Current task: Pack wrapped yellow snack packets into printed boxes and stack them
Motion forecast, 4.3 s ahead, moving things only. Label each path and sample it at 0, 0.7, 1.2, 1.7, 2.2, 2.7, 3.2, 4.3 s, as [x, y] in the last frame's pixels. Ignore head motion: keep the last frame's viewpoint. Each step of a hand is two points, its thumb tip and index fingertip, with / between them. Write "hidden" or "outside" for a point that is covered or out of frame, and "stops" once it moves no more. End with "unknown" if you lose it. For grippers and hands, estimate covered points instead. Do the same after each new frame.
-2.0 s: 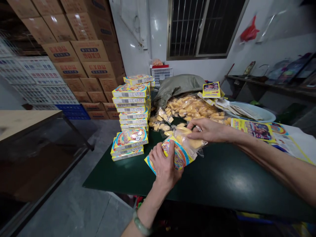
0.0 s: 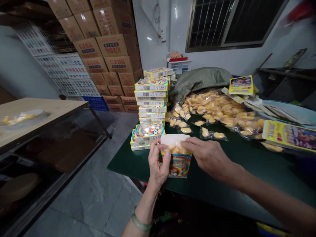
colorful printed snack box: [177, 162] [178, 163] [179, 161] [184, 161] [184, 160] [185, 161] [184, 162] [186, 165]
bunch of wrapped yellow snack packets: [176, 149] [178, 153] [180, 153] [183, 154] hidden hidden hidden hidden
left hand: [168, 150]/[169, 150] [167, 150]/[159, 140] [169, 152]/[167, 148] [169, 151]/[173, 149] [171, 149]/[173, 152] [181, 153]/[179, 150] [180, 152]/[179, 150] [176, 159]/[182, 156]
right hand: [192, 148]/[181, 148] [194, 156]/[183, 154] [182, 160]/[175, 156] [207, 150]/[202, 144] [197, 152]/[192, 154] [192, 159]/[194, 153] [194, 160]/[194, 155] [198, 158]/[196, 157]

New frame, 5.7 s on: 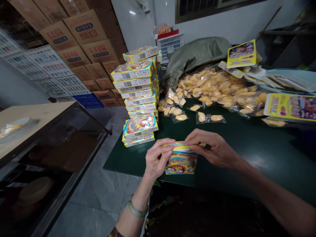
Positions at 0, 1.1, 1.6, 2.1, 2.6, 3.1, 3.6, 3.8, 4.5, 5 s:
colorful printed snack box: [181, 159] [183, 159] [184, 160] [193, 155] [197, 151] [199, 155] [193, 148] [194, 148] [196, 148] [196, 152]
left hand: [171, 152]/[176, 149] [175, 155]/[176, 149] [176, 157]/[178, 154] [194, 159]/[188, 150] [199, 157]/[199, 148] [198, 155]/[201, 150] [189, 144]/[189, 140] [189, 145]/[191, 141] [190, 147]/[193, 142] [190, 153]/[192, 151]
right hand: [191, 147]/[186, 149] [193, 157]/[197, 149] [195, 159]/[196, 154] [201, 160]/[211, 145] [205, 154]/[208, 147] [207, 161]/[216, 148] outside outside outside [305, 176]/[302, 172]

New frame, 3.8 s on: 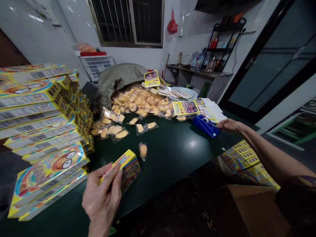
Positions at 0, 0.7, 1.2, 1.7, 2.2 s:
colorful printed snack box: [124, 170] [126, 171] [115, 183] [104, 196] [101, 199]
left hand: [119, 170]/[120, 165] [120, 172]/[121, 166] [120, 180]/[118, 178] [123, 182]/[111, 184] [123, 184]/[111, 185]
right hand: [216, 122]/[217, 125] [218, 130]/[218, 134] [193, 151]/[193, 150] [125, 175]/[138, 144] [120, 180]/[137, 149]

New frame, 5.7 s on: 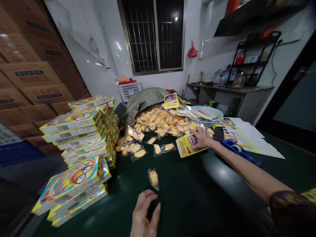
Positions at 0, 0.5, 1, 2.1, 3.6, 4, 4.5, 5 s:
colorful printed snack box: [192, 144] [193, 163] [143, 195] [123, 221] [113, 220] [115, 216] [131, 205] [134, 204]
bunch of wrapped yellow snack packets: [164, 148] [164, 148] [164, 148] hidden [152, 160] [150, 148] [152, 178] [136, 177]
left hand: [159, 204]/[159, 199] [167, 212]/[167, 206] [134, 191]/[138, 187] outside/[118, 200] [124, 228]/[105, 200] [124, 226]/[111, 196] [142, 218]/[135, 185] [148, 211]/[122, 190]
right hand: [192, 147]/[192, 129] [196, 161]/[197, 156] [153, 229]/[143, 221] unknown

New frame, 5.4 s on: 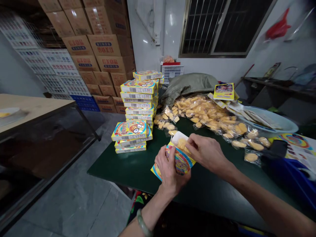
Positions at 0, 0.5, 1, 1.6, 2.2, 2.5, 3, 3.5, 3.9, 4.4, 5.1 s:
colorful printed snack box: [177, 160] [174, 158] [171, 154] [173, 160] [174, 161] [174, 160] [173, 160] [173, 162] [173, 161] [176, 162] [176, 161]
bunch of wrapped yellow snack packets: [183, 144] [179, 147] [174, 151] [174, 150] [173, 150] [173, 151] [173, 151] hidden hidden hidden hidden
left hand: [185, 166]/[174, 147] [185, 162]/[169, 146] [180, 160]/[156, 145] [165, 154]/[165, 147] [162, 150]/[164, 151] [162, 147]/[159, 142] [164, 148]/[161, 140] [159, 154]/[165, 154] [168, 153]/[167, 148] [167, 153]/[167, 150] [164, 153]/[168, 150]
right hand: [189, 143]/[192, 147] [180, 152]/[174, 155] [181, 156]/[177, 154] [176, 161]/[167, 151] [195, 155]/[193, 146] [187, 149]/[184, 146] [186, 153]/[181, 148] [191, 154]/[186, 154] [186, 155]/[184, 152] [189, 158]/[186, 155] [191, 163]/[186, 156]

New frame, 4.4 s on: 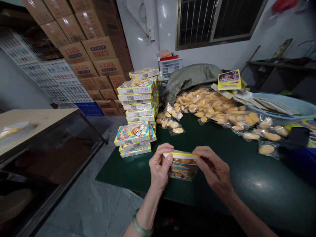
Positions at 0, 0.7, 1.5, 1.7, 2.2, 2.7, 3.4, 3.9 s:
colorful printed snack box: [182, 165] [183, 164] [184, 165] [184, 165] [186, 167] [187, 166] [186, 163] [183, 159]
left hand: [172, 156]/[172, 152] [169, 157]/[173, 153] [177, 172]/[178, 162] [177, 171]/[178, 161] [174, 171]/[177, 164] [174, 173]/[181, 170] [179, 159]/[183, 157] [177, 156]/[179, 151]
right hand: [197, 160]/[193, 157] [199, 165]/[193, 158] [201, 165]/[196, 158] [200, 167]/[196, 159] [196, 167]/[196, 157] [196, 167]/[196, 160] [225, 167]/[230, 151] outside

